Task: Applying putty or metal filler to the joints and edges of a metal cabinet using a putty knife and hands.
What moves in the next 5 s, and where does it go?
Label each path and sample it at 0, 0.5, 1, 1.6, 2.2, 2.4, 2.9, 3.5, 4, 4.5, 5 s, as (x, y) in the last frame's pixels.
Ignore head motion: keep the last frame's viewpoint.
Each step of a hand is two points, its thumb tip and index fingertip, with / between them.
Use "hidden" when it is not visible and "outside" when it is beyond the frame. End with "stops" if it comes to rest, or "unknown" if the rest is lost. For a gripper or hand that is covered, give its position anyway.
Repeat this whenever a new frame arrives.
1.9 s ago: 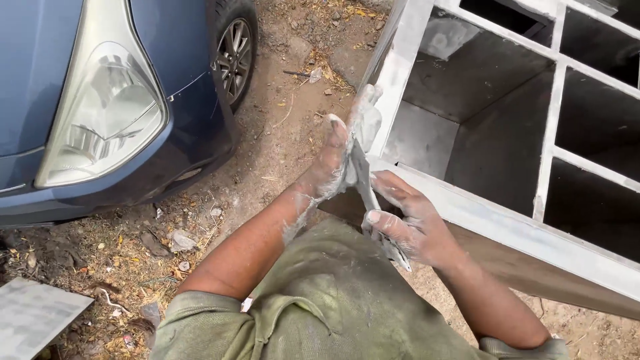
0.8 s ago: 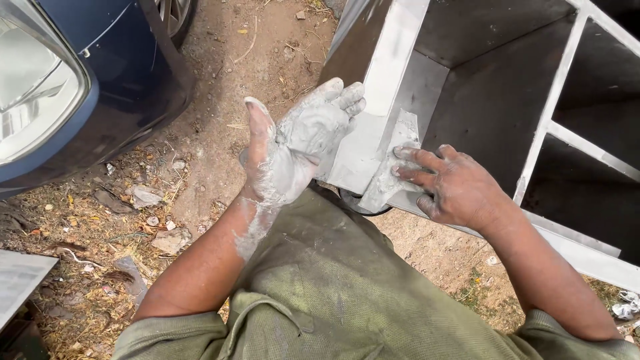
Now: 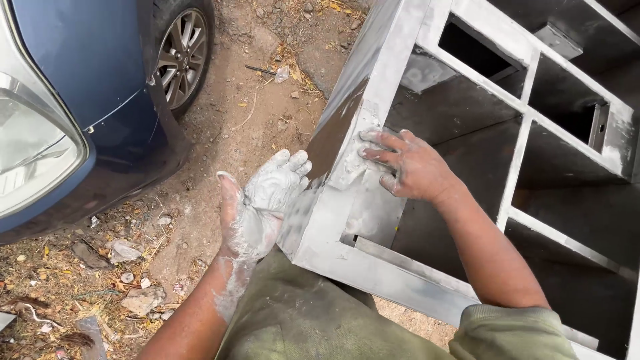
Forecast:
wide putty knife: (358, 155) (400, 107) (343, 149) (253, 319) (341, 151) (314, 261) (216, 259) (81, 296) (202, 268) (310, 246) (352, 254)
lump of grey putty: (272, 190) (255, 182) (156, 183) (164, 169) (189, 195) (195, 189) (153, 122) (69, 276) (162, 128) (140, 163) (199, 159)
left hand: (215, 171)/(286, 152) (204, 167)/(270, 155) (109, 142)/(194, 152) (129, 118)/(209, 144) (158, 163)/(215, 171) (168, 153)/(223, 165) (89, 80)/(180, 86) (136, 99)/(253, 132) (88, 37)/(215, 62) (73, 112)/(204, 141) (173, 115)/(250, 146)
right hand: (384, 179)/(365, 156) (403, 142)/(401, 113) (348, 164)/(355, 147) (246, 359)/(272, 324) (334, 175)/(373, 150) (294, 294)/(349, 259) (182, 284)/(201, 250) (89, 355)/(67, 288) (229, 296)/(209, 256) (292, 281)/(340, 254) (330, 295)/(365, 256)

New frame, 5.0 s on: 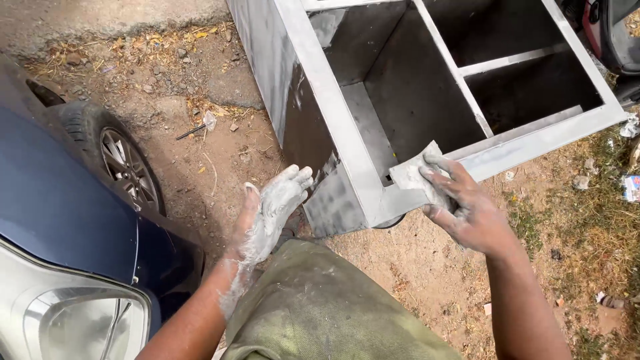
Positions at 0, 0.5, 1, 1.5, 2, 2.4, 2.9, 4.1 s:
wide putty knife: (420, 175) (338, 113) (390, 282) (449, 175) (402, 205) (386, 185) (396, 237) (401, 181)
lump of grey putty: (278, 203) (314, 134) (280, 98) (410, 110) (449, 108) (412, 98) (408, 93) (400, 107)
left hand: (245, 186)/(295, 168) (265, 98)/(335, 111) (232, 48)/(310, 77) (401, 76)/(424, 92) (440, 65)/(469, 113) (410, 59)/(432, 107) (409, 54)/(430, 101) (399, 68)/(417, 117)
right hand: (431, 210)/(429, 168) (348, 131)/(344, 113) (407, 311)/(404, 287) (441, 198)/(435, 183) (398, 237)/(399, 208) (384, 216)/(382, 191) (390, 266)/(390, 238) (399, 211)/(398, 185)

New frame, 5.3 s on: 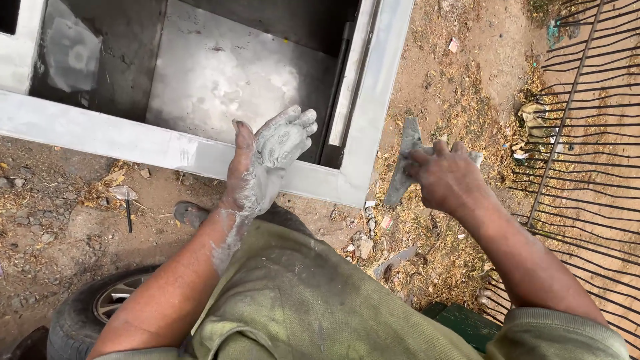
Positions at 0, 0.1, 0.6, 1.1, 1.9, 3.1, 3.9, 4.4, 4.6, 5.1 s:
wide putty knife: (406, 162) (412, 172) (369, 145) (394, 259) (335, 173) (343, 166) (362, 183) (355, 168) (353, 165) (376, 180)
lump of grey putty: (281, 143) (262, 149) (227, 169) (306, 115) (253, 86) (265, 93) (251, 93) (311, 152) (308, 153) (272, 126)
left hand: (236, 126)/(297, 113) (214, 124)/(280, 109) (173, 155)/(247, 133) (290, 75)/(314, 72) (241, 28)/(280, 65) (255, 34)/(298, 87) (232, 32)/(287, 85) (267, 107)/(337, 123) (265, 117)/(328, 121) (214, 91)/(288, 90)
right hand: (431, 179)/(407, 172) (443, 190)/(417, 176) (380, 165)/(398, 135) (378, 285)/(395, 257) (299, 202)/(327, 175) (320, 203)/(333, 167) (371, 231)/(358, 189) (374, 196)/(352, 177) (375, 199)/(352, 179) (393, 235)/(370, 208)

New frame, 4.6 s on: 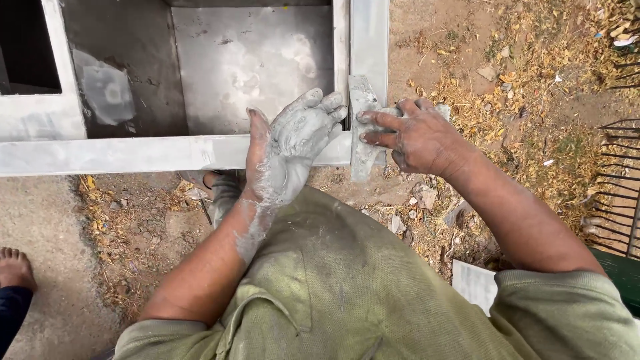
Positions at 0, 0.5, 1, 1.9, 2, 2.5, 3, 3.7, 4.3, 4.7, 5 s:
wide putty knife: (366, 127) (393, 136) (406, 144) (412, 128) (431, 76) (297, 131) (189, 121) (263, 142) (234, 208) (226, 179) (348, 180)
lump of grey putty: (301, 131) (262, 115) (274, 118) (234, 119) (223, 115) (99, 110) outside (14, 132) (44, 89) (93, 75) (54, 117)
left hand: (246, 110)/(316, 93) (197, 100)/(268, 75) (214, 99)/(285, 78) (170, 103)/(240, 81) (158, 100)/(232, 76) (6, 86)/(109, 70) outside outside/(28, 81) outside/(48, 22) outside/(116, 21) outside/(79, 73)
right hand: (396, 157)/(368, 142) (422, 189)/(394, 167) (427, 169)/(399, 152) (442, 160)/(414, 126) (419, 117)/(433, 85) (291, 165)/(320, 142) (196, 170)/(209, 138) (257, 184)/(274, 141) (231, 241)/(240, 201) (243, 203)/(229, 191) (364, 220)/(349, 189)

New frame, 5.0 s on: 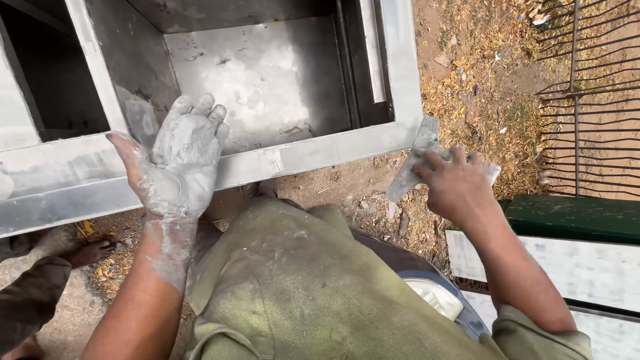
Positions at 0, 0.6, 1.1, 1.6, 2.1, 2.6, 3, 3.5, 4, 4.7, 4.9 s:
wide putty knife: (416, 160) (151, 187) outside outside outside (33, 140) outside outside outside outside outside
lump of grey putty: (187, 143) (4, 270) outside outside outside outside outside outside outside outside outside
left hand: (101, 135)/(192, 101) outside outside outside outside outside outside outside outside outside outside
right hand: (440, 189)/(416, 168) (182, 223)/(170, 188) outside outside (21, 187)/outside (70, 160)/(40, 148) (26, 144)/outside (4, 108)/outside outside outside outside

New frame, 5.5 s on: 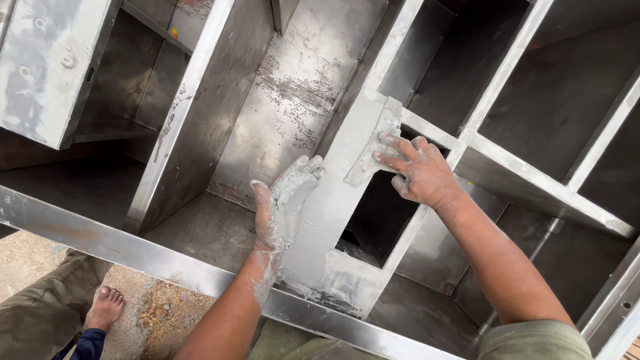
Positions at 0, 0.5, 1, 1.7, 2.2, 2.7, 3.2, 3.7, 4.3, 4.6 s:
wide putty knife: (378, 142) (342, 276) (361, 112) (376, 83) (342, 194) (392, 161) (375, 102) (329, 195) (299, 273) (303, 284)
lump of grey putty: (291, 192) (325, 182) (267, 202) (285, 191) (311, 197) (264, 192) (237, 240) (196, 238) (182, 249) (286, 286)
left hand: (252, 183)/(305, 159) (291, 173)/(341, 141) (224, 188)/(286, 166) (250, 172)/(306, 160) (273, 171)/(335, 161) (188, 176)/(272, 157) (185, 216)/(260, 195) (124, 212)/(221, 187) (116, 221)/(209, 188) (267, 260)/(330, 244)
right hand: (396, 184)/(376, 162) (370, 291)/(356, 257) (386, 149)/(367, 122) (400, 118)/(382, 91) (366, 224)/(348, 197) (382, 201)/(391, 167) (360, 122)/(382, 99) (318, 221)/(335, 198) (305, 300)/(324, 273) (320, 313)/(319, 271)

